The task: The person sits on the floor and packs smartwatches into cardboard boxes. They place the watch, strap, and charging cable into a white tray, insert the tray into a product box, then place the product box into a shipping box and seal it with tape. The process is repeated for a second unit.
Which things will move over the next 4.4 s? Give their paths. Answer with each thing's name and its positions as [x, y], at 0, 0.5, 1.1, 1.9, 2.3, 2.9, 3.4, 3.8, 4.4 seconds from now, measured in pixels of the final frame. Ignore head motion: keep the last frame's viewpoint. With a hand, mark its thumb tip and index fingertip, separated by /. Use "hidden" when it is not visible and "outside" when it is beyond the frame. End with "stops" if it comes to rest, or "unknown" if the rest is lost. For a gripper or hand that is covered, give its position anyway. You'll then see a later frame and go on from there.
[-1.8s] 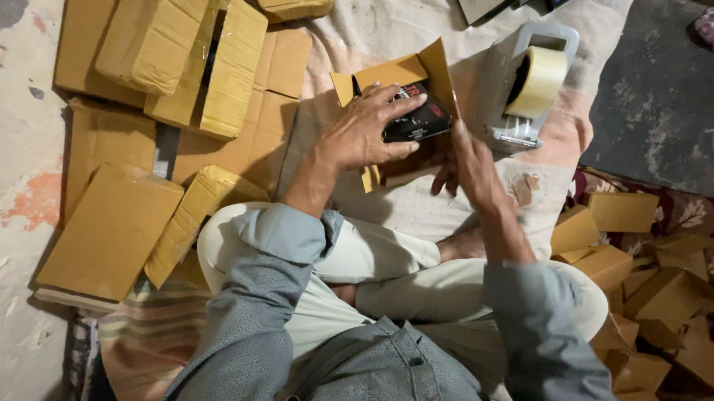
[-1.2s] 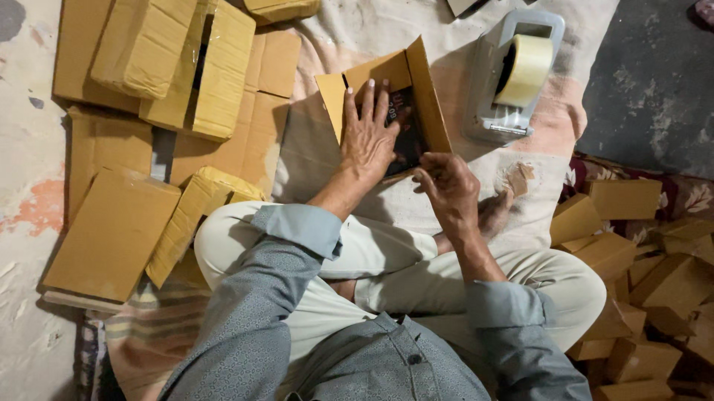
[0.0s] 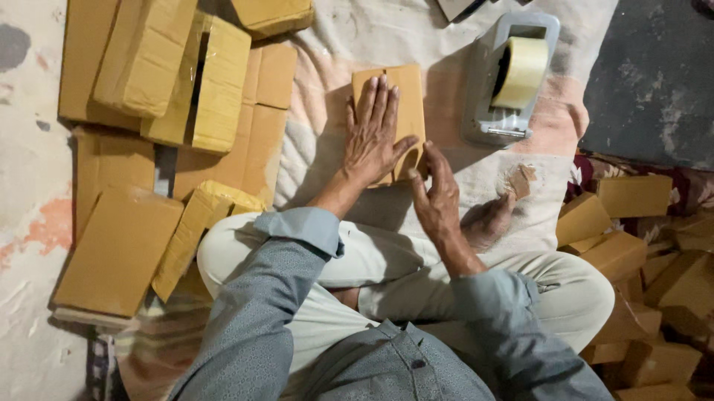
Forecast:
small brown cardboard shipping box: [389, 125] [397, 125] [403, 120] [408, 130] [409, 126] [410, 119] [412, 123] [397, 126] [390, 121]
strip of clear tape: hidden hidden hidden [522, 124] [509, 141] [501, 146] [498, 163] [397, 107] [387, 104]
left hand: [418, 140]/[391, 87] [431, 154]/[395, 95] [441, 155]/[413, 95] [461, 137]/[425, 95] [482, 151]/[425, 94] [486, 143]/[427, 92] [457, 147]/[421, 88] [401, 150]/[360, 110] [365, 138]/[349, 111]
right hand: [414, 172]/[428, 145] [426, 171]/[440, 150] [434, 177]/[445, 156] [530, 118]/[528, 132] [509, 163]/[502, 174] [494, 157]/[490, 169] [485, 174]/[476, 189] [400, 118]/[398, 134] [391, 117]/[391, 132]

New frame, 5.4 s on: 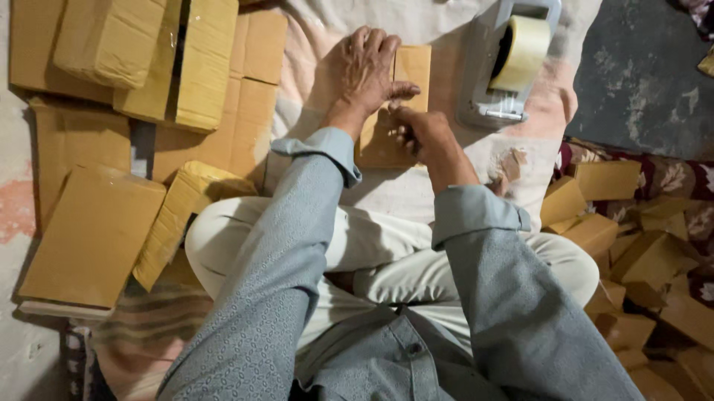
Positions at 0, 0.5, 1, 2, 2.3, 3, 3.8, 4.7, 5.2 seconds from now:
small brown cardboard shipping box: [395, 107] [393, 106] [400, 99] [431, 153] [403, 184] [403, 109] [393, 100] [392, 104] [391, 106]
left hand: [419, 100]/[398, 44] [419, 95]/[396, 42] [404, 49]/[390, 40] [416, 169]/[418, 109] [332, 129]/[338, 84] [305, 85]/[314, 106] [380, 65]/[366, 64] [395, 66]/[378, 67] [395, 64]/[375, 68]
right hand: [396, 109]/[398, 125] [394, 152]/[408, 160] [348, 130]/[386, 75] [489, 174]/[470, 158] [483, 179]/[479, 175] [448, 148]/[465, 132] [399, 79]/[415, 66] [400, 68]/[415, 72] [403, 67]/[420, 71]

